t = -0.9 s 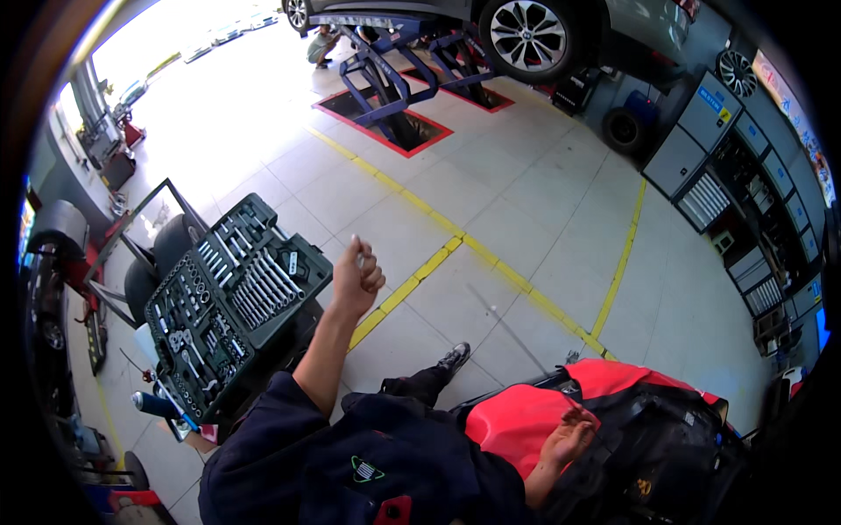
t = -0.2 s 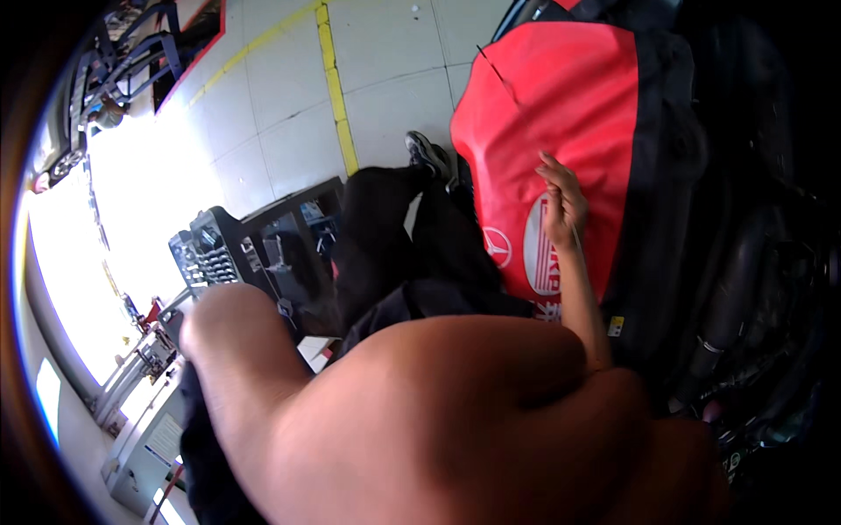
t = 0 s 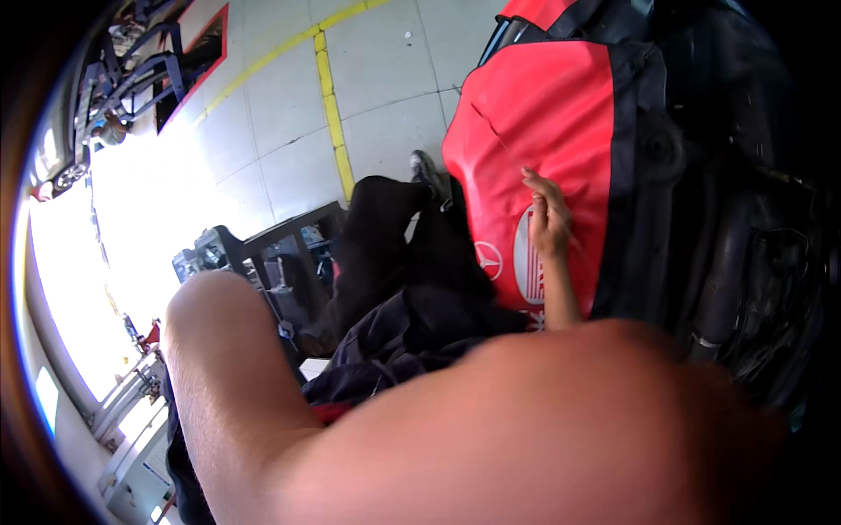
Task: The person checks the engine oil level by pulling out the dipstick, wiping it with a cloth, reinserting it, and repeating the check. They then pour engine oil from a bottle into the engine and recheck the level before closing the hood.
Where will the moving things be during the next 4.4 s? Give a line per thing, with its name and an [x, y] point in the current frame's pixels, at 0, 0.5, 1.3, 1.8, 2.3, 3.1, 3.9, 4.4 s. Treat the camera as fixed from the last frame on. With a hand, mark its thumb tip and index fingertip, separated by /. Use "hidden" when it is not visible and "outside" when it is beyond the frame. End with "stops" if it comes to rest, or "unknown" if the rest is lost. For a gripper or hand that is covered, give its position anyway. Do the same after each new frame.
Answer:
oil dipstick with yellow handle: [527, 172] [566, 194] [746, 330] hidden hidden hidden hidden hidden
left hand: [618, 433]/[626, 410] [366, 218]/[356, 202] [410, 166]/[407, 161] [406, 174]/[399, 172] [366, 174]/[362, 175] [376, 184]/[372, 185] [374, 196]/[369, 196] [374, 198]/[370, 199]
right hand: [536, 192]/[527, 182] [561, 189]/[550, 175] [718, 161]/[709, 138] unknown

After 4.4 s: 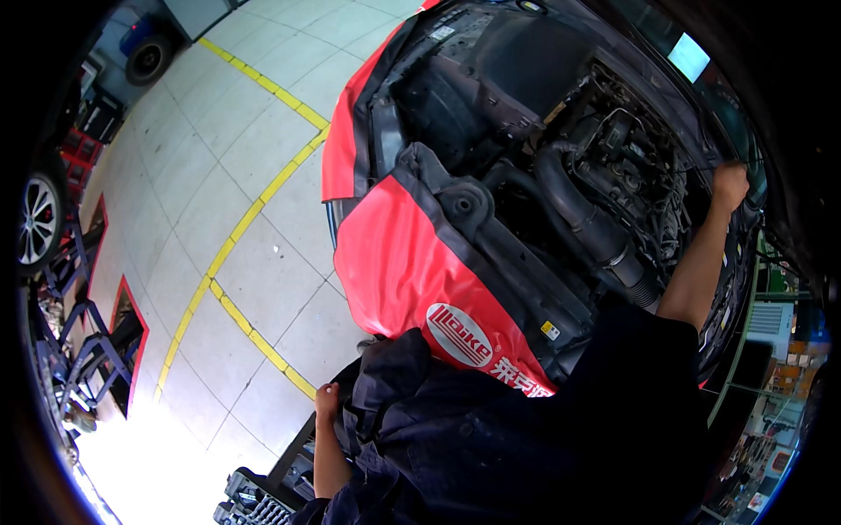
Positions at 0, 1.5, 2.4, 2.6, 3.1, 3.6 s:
oil dipstick with yellow handle: [732, 167] hidden [697, 120] stops
left hand: [336, 384]/[334, 388] [348, 377]/[351, 380] [316, 374]/[322, 378] [300, 370]/[304, 371] [281, 345]/[286, 344] [309, 344]/[313, 334]
right hand: [732, 158]/[733, 167] [514, 117]/[516, 109] [534, 277]/[546, 261] [539, 313]/[554, 302] [505, 450]/[520, 448] [436, 487]/[442, 488]

